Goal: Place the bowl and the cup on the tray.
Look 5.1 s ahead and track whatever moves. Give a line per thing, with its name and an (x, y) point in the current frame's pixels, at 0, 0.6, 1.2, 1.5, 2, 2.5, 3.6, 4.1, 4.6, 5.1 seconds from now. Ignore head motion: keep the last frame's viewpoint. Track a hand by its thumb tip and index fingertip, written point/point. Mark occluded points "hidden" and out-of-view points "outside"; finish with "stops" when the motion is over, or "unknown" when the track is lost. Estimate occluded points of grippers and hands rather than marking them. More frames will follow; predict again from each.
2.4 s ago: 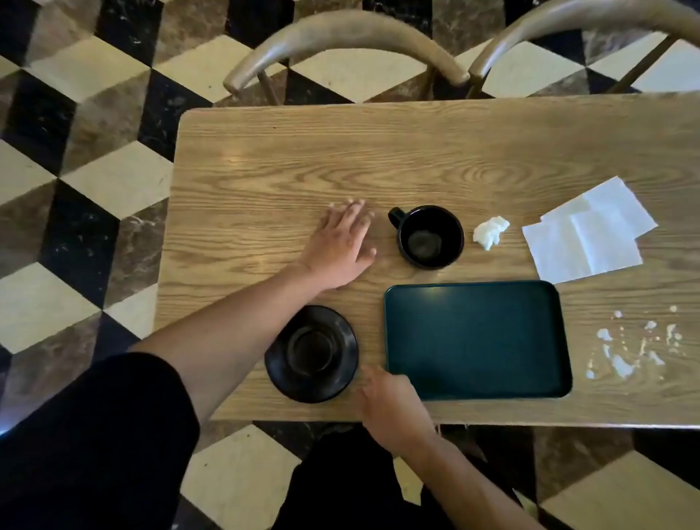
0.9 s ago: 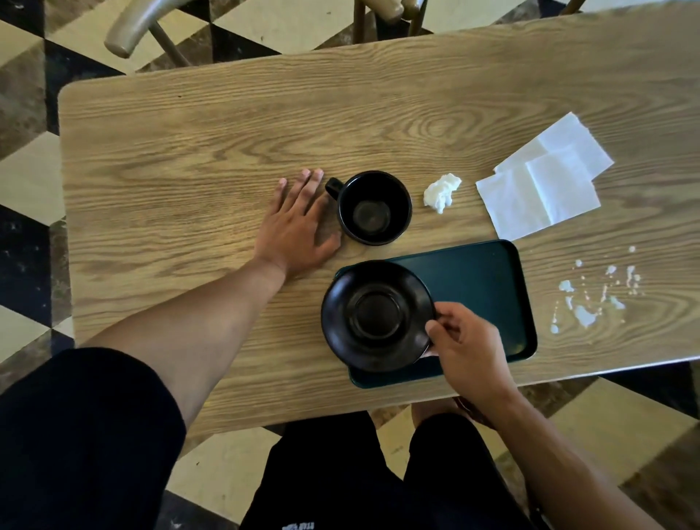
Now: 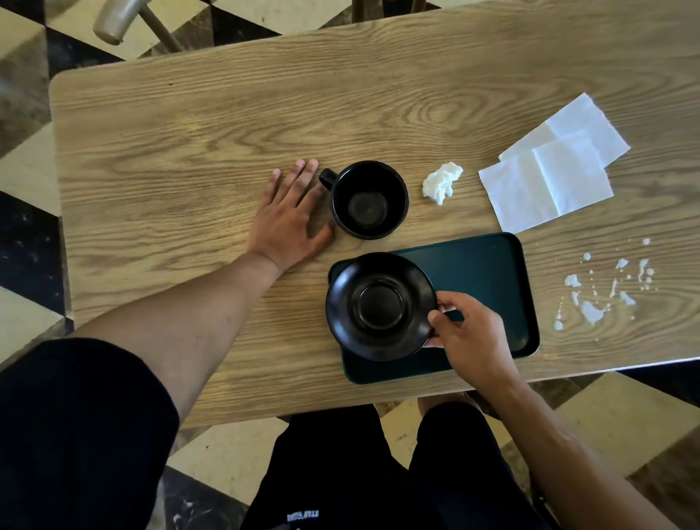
black shallow bowl: (381, 306) (385, 329) (385, 334) (371, 341) stops
black cup with handle: (370, 200) (370, 200) (370, 200) (370, 200) (370, 200) (368, 199) (455, 264) (459, 284) (447, 284) (447, 284)
dark green tray: (434, 308) (434, 308) (433, 308) (422, 320) stops
right hand: (433, 312)/(423, 303) (438, 331)/(427, 323) (436, 341)/(431, 332) (422, 352)/(418, 343) (419, 334)/(423, 347) (398, 216)/(388, 196) (498, 279)/(471, 261) (499, 296)/(475, 267) (484, 294)/(465, 264) (484, 292)/(463, 260)

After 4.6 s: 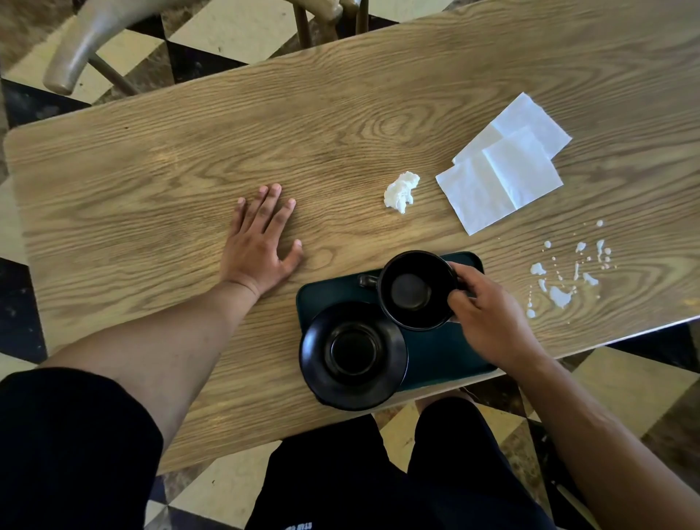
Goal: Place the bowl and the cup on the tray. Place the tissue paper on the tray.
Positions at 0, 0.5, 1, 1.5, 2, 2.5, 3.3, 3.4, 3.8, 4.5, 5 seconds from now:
flat white paper napkin: (500, 181) (500, 181) (500, 181) (500, 181) (501, 181) (502, 183) (480, 213) (474, 217) (488, 216) (457, 335) (457, 331)
left hand: (295, 238)/(285, 199) (295, 239)/(284, 199) (295, 240)/(284, 200) (314, 232)/(300, 192) (351, 222)/(345, 178) stops
right hand: (453, 295)/(432, 267) (453, 292)/(430, 265) (442, 281)/(424, 261) (496, 244)/(484, 238) (512, 206)/(525, 194) (519, 210)/(518, 212) (517, 205)/(511, 207) (512, 201)/(499, 207) (494, 211)/(497, 202) (461, 319)/(459, 317) (483, 316)/(483, 309)

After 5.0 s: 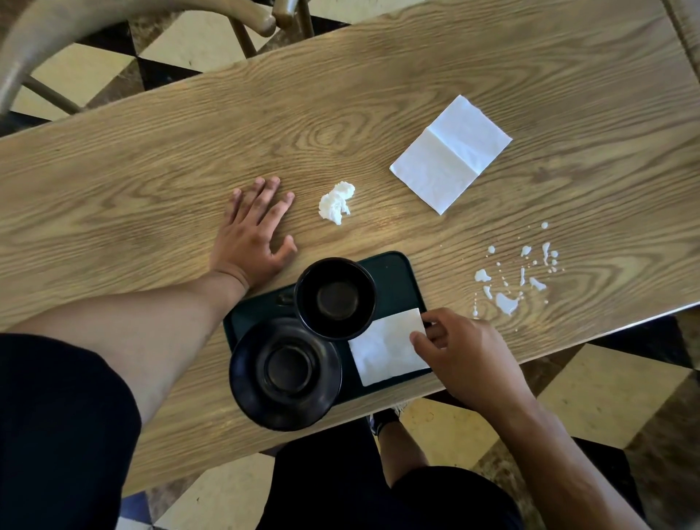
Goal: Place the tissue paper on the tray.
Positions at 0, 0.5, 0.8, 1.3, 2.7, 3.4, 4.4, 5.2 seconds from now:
flat white paper napkin: (451, 154) (451, 154) (451, 154) (450, 150) (424, 277) (438, 271) (387, 350) (389, 347)
right hand: (417, 330)/(422, 321) (420, 340)/(410, 310) (421, 339)/(410, 311) (454, 194)/(454, 185) (429, 273)/(435, 257) (453, 255)/(456, 255) (395, 334)/(413, 346) (411, 347)/(412, 321)

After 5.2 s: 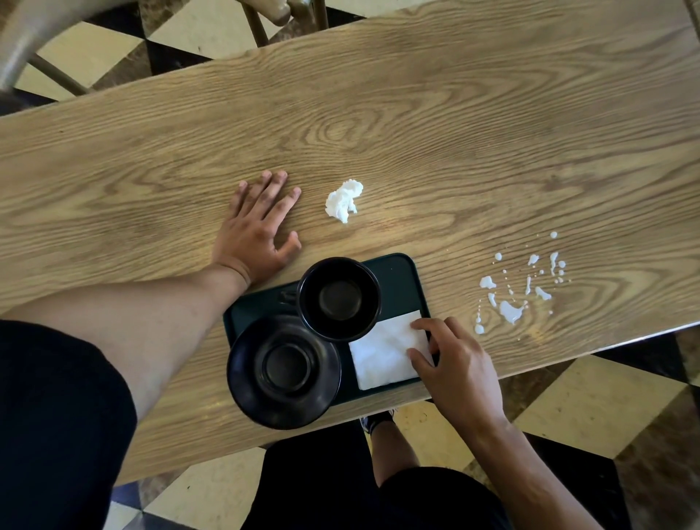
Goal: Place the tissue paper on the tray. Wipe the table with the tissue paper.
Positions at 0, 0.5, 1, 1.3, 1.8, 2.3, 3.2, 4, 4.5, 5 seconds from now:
flat white paper napkin: (390, 350) (394, 350) (397, 350) (397, 350) (397, 350) (397, 350) (397, 350) (407, 347) (487, 300) (510, 211)
crumpled white tissue: (343, 200) (343, 200) (343, 200) (342, 210) (394, 241) (399, 297) stops
left hand: (292, 231)/(290, 186) (292, 231)/(290, 186) (293, 232)/(290, 187) (294, 231)/(290, 186) (293, 231)/(291, 186) (292, 230)/(290, 186) (292, 229)/(289, 186) (292, 230)/(289, 187) (293, 233)/(288, 191) (409, 146)/(408, 112)
right hand: (412, 351)/(414, 325) (419, 331)/(420, 311) (367, 208)/(330, 172) (351, 207)/(332, 191) (398, 252)/(405, 235) (402, 304)/(403, 288) (424, 320)/(420, 304) (451, 348)/(449, 345) (526, 314)/(539, 304) (534, 200)/(524, 185)

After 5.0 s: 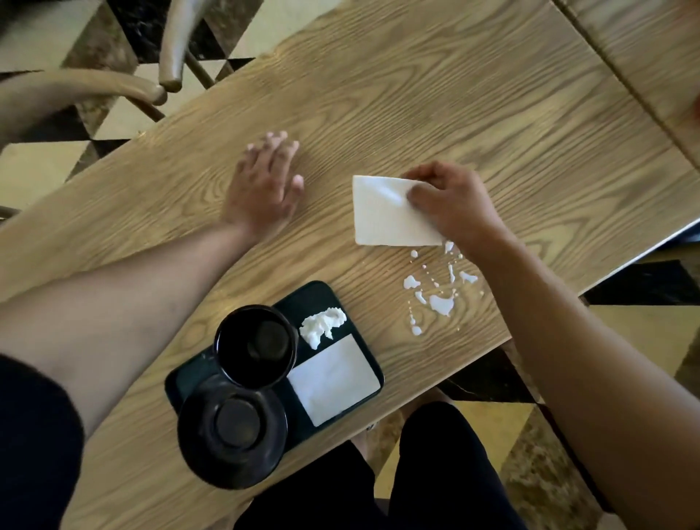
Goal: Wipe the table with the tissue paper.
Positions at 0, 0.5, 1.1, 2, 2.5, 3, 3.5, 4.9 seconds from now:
flat white paper napkin: (397, 211) (385, 213) (382, 196) (453, 238) (403, 270) (482, 251) (415, 247) (418, 275)
left hand: (295, 177)/(288, 146) (342, 174)/(341, 144) (327, 170)/(335, 142) (334, 173)/(335, 142) stops
right hand: (415, 194)/(403, 183) (384, 213)/(384, 199) (398, 177)/(389, 178) (467, 238)/(456, 225) (422, 254)/(404, 253) (495, 262)/(486, 245) (432, 261)/(418, 253) (429, 292)/(419, 282)

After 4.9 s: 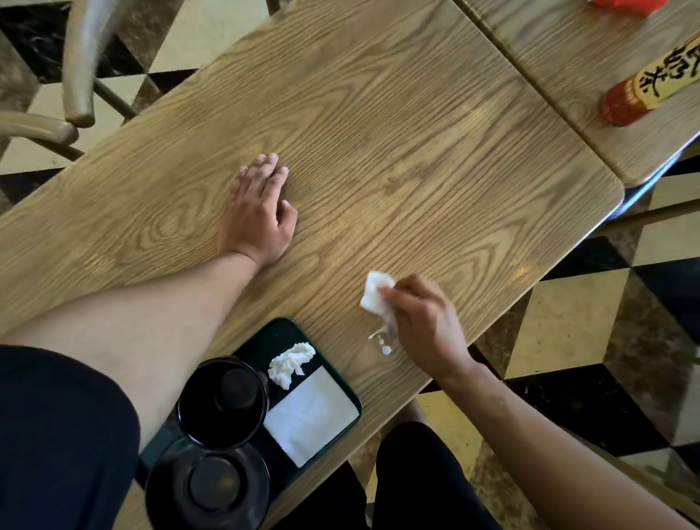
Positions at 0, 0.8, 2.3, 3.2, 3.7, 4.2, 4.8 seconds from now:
flat white paper napkin: (380, 295) (404, 332) (423, 291) (442, 245) (442, 240) (432, 204) (406, 295)
right hand: (393, 311)/(382, 302) (426, 320)/(412, 314) (436, 287)/(425, 287) (434, 268)/(429, 261) (447, 255)/(444, 249) (422, 229)/(416, 228) (407, 322)/(401, 318)

